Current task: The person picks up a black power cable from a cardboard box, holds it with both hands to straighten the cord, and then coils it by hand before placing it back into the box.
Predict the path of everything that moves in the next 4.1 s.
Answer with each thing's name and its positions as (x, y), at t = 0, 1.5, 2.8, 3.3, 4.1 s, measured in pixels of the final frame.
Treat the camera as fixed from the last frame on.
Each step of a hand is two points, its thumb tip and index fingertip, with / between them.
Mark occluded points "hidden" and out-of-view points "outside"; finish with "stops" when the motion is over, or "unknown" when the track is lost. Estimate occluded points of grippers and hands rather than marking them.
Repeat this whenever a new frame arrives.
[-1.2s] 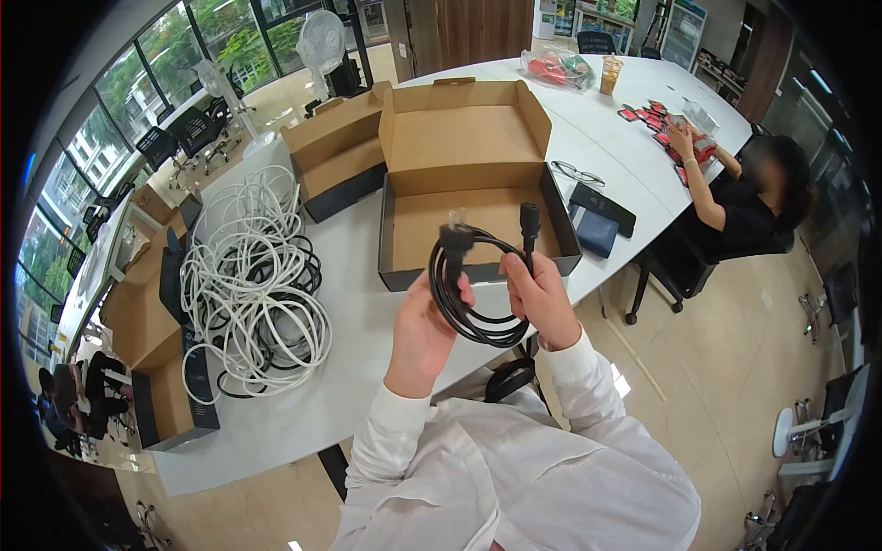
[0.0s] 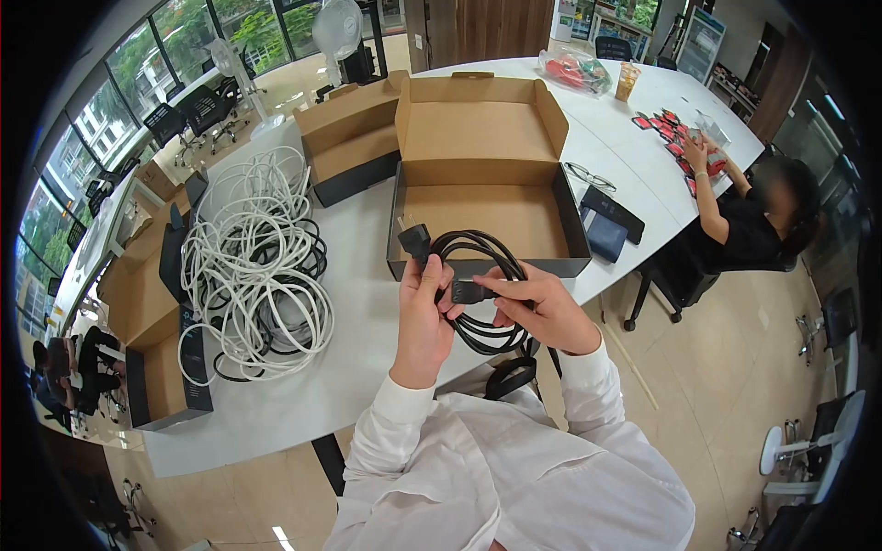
coiled black power cable: (477, 289) (463, 279) (540, 229) (521, 189) (517, 219)
left hand: (432, 255)/(437, 254) (406, 254)/(411, 254) (444, 259)/(484, 262) (426, 262)/(455, 258) (367, 276)/(365, 255)
right hand: (503, 303)/(477, 282) (526, 279)/(538, 209) (569, 242)/(552, 236) (526, 219)/(529, 207) (527, 260)/(522, 218)

